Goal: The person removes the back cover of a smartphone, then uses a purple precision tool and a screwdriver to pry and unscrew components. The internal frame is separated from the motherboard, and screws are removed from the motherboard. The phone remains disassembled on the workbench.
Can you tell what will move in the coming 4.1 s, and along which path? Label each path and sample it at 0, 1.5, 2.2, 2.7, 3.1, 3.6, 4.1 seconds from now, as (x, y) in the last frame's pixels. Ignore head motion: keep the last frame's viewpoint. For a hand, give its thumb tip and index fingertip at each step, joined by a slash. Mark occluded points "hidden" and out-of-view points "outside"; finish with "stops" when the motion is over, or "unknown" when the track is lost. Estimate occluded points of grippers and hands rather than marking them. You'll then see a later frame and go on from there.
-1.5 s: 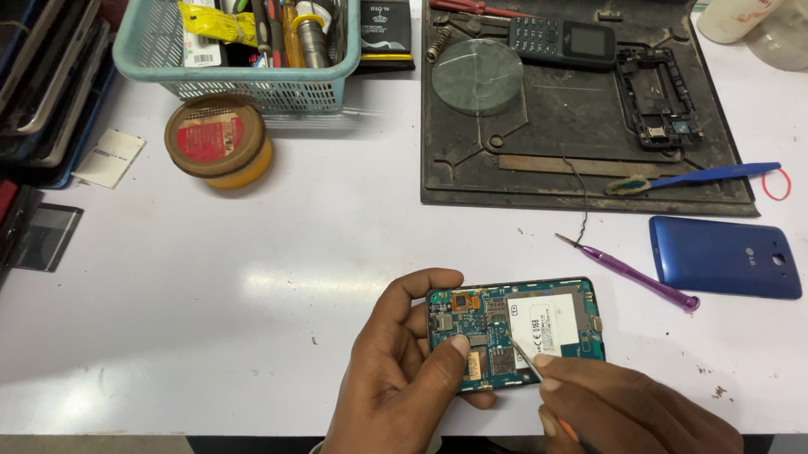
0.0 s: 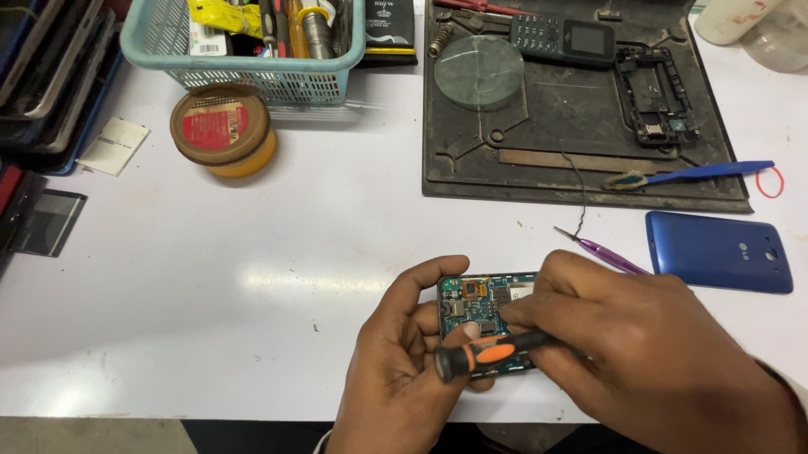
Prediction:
opened smartphone with green circuit board: (502, 315) (501, 336) (520, 324) (510, 326) (505, 323) (499, 322) (498, 322)
black and orange screwdriver: (518, 344) (524, 312) (655, 254) (684, 246) (673, 289) (687, 295) (723, 307)
left hand: (480, 327)/(465, 266) (470, 335)/(467, 272) (463, 329)/(458, 263) (447, 331)/(438, 269) (442, 333)/(434, 267) (433, 333)/(427, 267) (429, 333)/(424, 265)
right hand: (541, 356)/(518, 317) (518, 339)/(531, 312) (619, 288)/(621, 281) (656, 286)/(650, 296) (653, 309)/(657, 322) (639, 322)/(652, 310) (665, 309)/(656, 306)

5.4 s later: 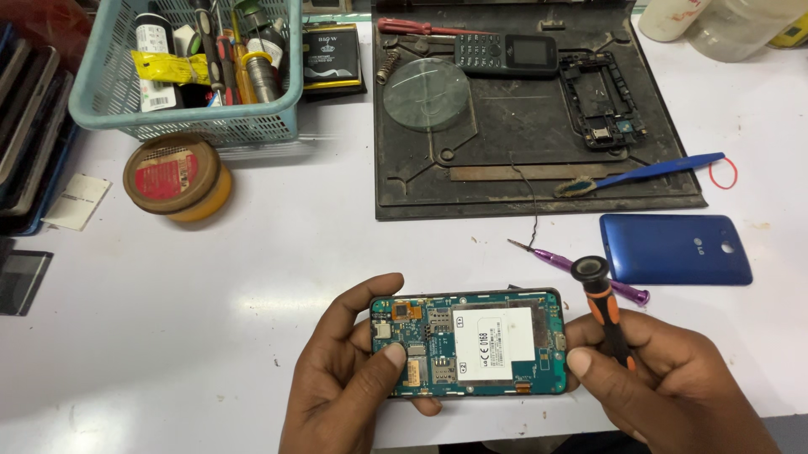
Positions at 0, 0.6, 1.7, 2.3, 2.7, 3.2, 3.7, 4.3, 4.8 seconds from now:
opened smartphone with green circuit board: (468, 343) (467, 340) (480, 335) (494, 333) (494, 331) (497, 331) (503, 333) stops
black and orange screwdriver: (612, 332) (604, 334) (594, 341) (615, 331) (617, 332) (619, 329) (630, 332) (636, 337) (634, 338)
left hand: (398, 352)/(391, 282) (408, 358)/(388, 285) (428, 402)/(391, 273) (442, 407)/(405, 269) (444, 405)/(411, 275) (447, 405)/(414, 279) (401, 376)/(420, 290) stops
right hand: (581, 361)/(574, 346) (576, 363)/(571, 335) (569, 372)/(552, 345) (589, 359)/(579, 370) (594, 359)/(581, 354) (600, 355)/(577, 337) (604, 356)/(586, 348) (609, 362)/(595, 359) (609, 363)/(591, 352)

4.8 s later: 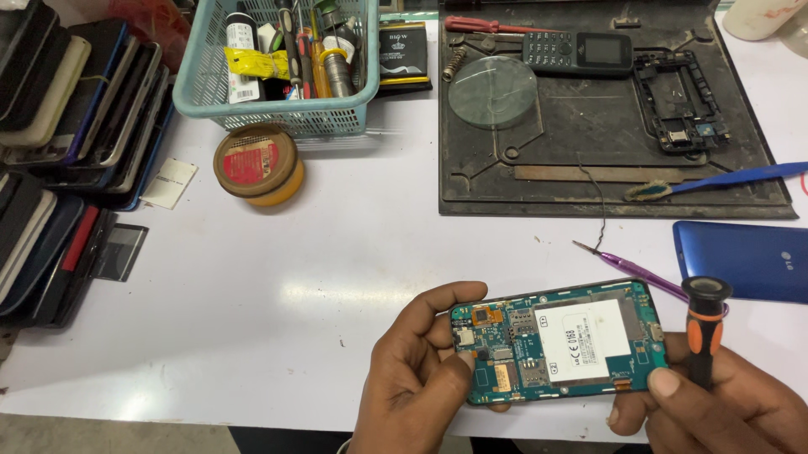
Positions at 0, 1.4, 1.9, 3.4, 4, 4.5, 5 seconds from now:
opened smartphone with green circuit board: (558, 342) (558, 343) (557, 343) (548, 329) (544, 327) (507, 335) (496, 336)
black and orange screwdriver: (701, 356) (702, 357) (700, 359) (696, 352) (742, 337) (758, 346) (722, 369)
left hand: (457, 365)/(475, 294) (455, 371)/(475, 293) (474, 360)/(478, 293) (511, 396)/(470, 288) (509, 390)/(464, 286) (483, 396)/(444, 293) (461, 405)/(425, 289)
right hand: (670, 379)/(649, 367) (669, 379)/(654, 371) (666, 384)/(651, 379) (670, 374)/(647, 338) (723, 351)/(701, 367) (741, 348)/(694, 355) (685, 361)/(653, 353)

